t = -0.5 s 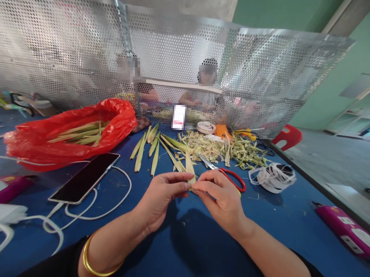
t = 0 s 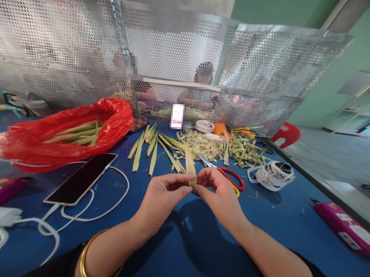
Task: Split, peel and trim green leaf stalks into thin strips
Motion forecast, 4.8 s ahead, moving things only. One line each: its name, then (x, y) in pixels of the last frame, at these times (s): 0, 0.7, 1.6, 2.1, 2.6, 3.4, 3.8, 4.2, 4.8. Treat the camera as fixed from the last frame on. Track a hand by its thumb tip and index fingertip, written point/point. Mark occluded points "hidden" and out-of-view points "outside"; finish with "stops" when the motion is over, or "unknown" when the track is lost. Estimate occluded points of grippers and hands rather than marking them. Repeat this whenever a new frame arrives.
left hand: (194, 188)/(194, 178) (193, 186)/(193, 177) (194, 189)/(197, 179) (196, 185)/(196, 181) (193, 188)/(194, 180) (193, 183)/(179, 160) (193, 184)/(191, 181) stops
right hand: (192, 184)/(197, 181) (198, 186)/(191, 188) (201, 182)/(197, 186) (197, 182)/(203, 183) (201, 188)/(192, 192) (198, 183)/(194, 187) (198, 183)/(196, 186) (197, 183)/(199, 179) (197, 185)/(193, 187)

